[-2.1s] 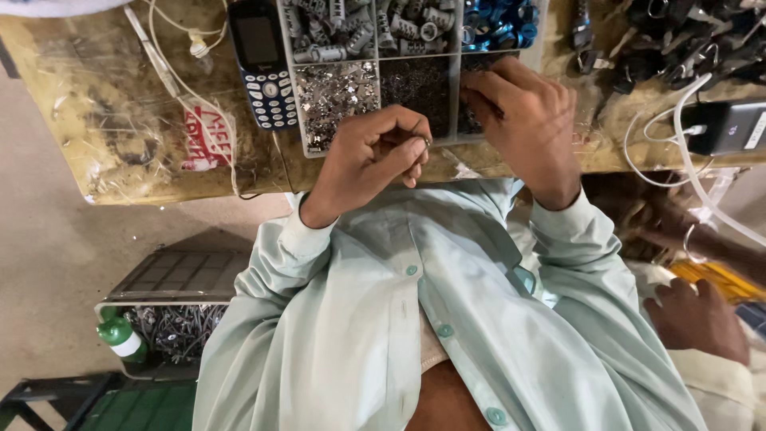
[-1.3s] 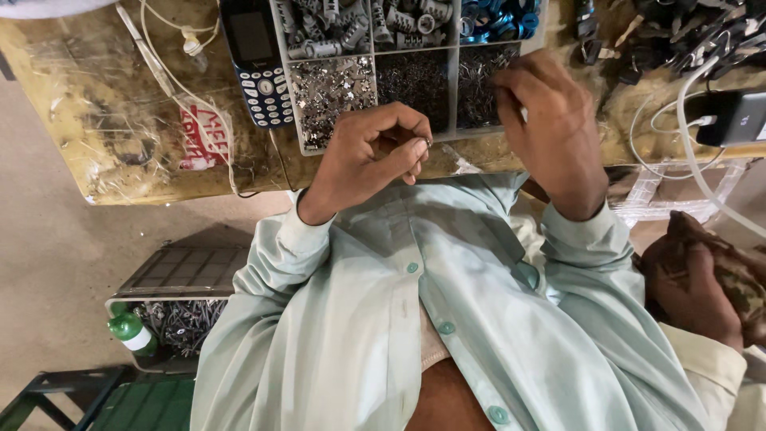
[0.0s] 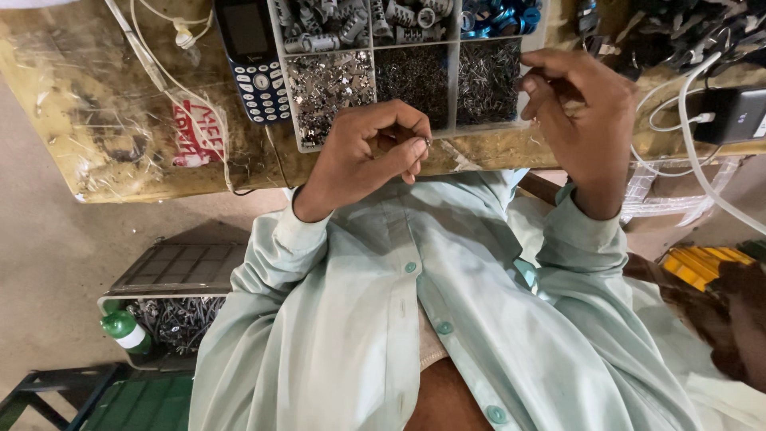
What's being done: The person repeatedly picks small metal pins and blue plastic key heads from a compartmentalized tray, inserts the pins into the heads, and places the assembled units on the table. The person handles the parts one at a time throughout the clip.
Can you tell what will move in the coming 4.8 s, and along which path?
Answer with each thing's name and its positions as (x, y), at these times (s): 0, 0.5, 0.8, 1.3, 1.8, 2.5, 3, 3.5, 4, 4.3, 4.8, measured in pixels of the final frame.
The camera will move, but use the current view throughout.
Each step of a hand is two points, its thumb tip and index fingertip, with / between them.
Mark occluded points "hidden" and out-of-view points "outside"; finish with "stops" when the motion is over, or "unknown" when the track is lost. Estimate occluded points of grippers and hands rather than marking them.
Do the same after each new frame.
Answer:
small metal lock shutter piece: (427, 140) (425, 138) (425, 134) (429, 134) (427, 129) (424, 131) (427, 129) (422, 134) (426, 134) (418, 122) (427, 124)
left hand: (420, 143)/(424, 142) (418, 139)/(423, 140) (417, 134)/(423, 137) (421, 134)/(429, 132) (419, 131)/(425, 130) (415, 134)/(421, 130) (419, 131)/(424, 130) (413, 137)/(418, 136) (415, 135)/(421, 136) (405, 124)/(416, 120) (417, 126)/(425, 125)
right hand: (537, 81)/(530, 65) (539, 90)/(536, 74) (530, 90)/(524, 85) (553, 110)/(548, 99) (502, 82)/(507, 61) (524, 79)/(517, 74) (472, 83)/(478, 73) (656, 12)/(652, 10) outside outside outside

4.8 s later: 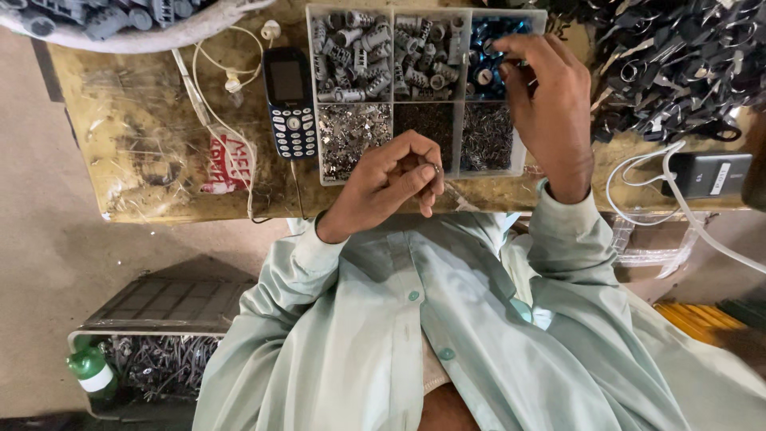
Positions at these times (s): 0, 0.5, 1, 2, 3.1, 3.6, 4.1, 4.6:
grey lock cylinder: hidden hidden hidden (449, 144) (456, 150) (447, 157) (438, 156) (436, 156)
left hand: (429, 169)/(434, 169) (430, 168)/(436, 166) (428, 165)/(434, 162) (427, 170)/(436, 165) (444, 166)/(443, 168) (436, 165)/(429, 170) (428, 156)/(421, 164) (428, 154)/(422, 155)
right hand: (513, 69)/(504, 50) (518, 65)/(515, 50) (520, 43)/(523, 30) (460, 158)/(453, 134) (469, 148)/(462, 129) (461, 154)/(449, 142) (460, 165)/(446, 143) (452, 165)/(450, 138)

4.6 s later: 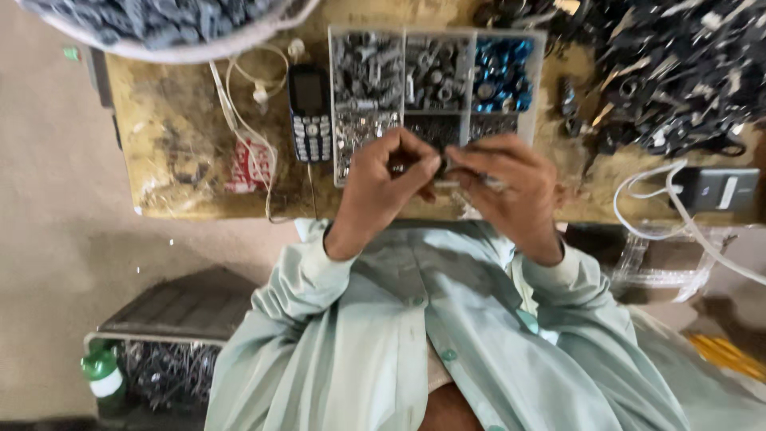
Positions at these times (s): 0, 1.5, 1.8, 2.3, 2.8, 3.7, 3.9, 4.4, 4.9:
grey lock cylinder: (442, 164) (443, 169) (451, 158) (462, 167) (444, 179) hidden hidden hidden hidden
shiny blue cap: hidden (552, 59) (495, 135) (475, 155) (454, 178) (457, 177) hidden hidden hidden
black-headed key with lock barrel: (569, 105) (569, 105) (569, 105) (569, 105) (569, 105) (460, 158) (470, 191) hidden hidden
left hand: (433, 162)/(428, 163) (447, 174)/(446, 167) (436, 178)/(453, 159) (437, 190)/(463, 172) (456, 187)/(458, 161) (454, 186)/(454, 160) (464, 213)/(460, 197) (381, 171)/(374, 156) (392, 167)/(393, 156)
right hand: (457, 173)/(455, 146) (547, 58)/(561, 63) (492, 143)/(500, 122) (473, 184)/(482, 152) (576, 143)/(584, 117) (448, 205)/(483, 159) (457, 234)/(483, 178) (476, 131)/(484, 121) (439, 160)/(443, 152)

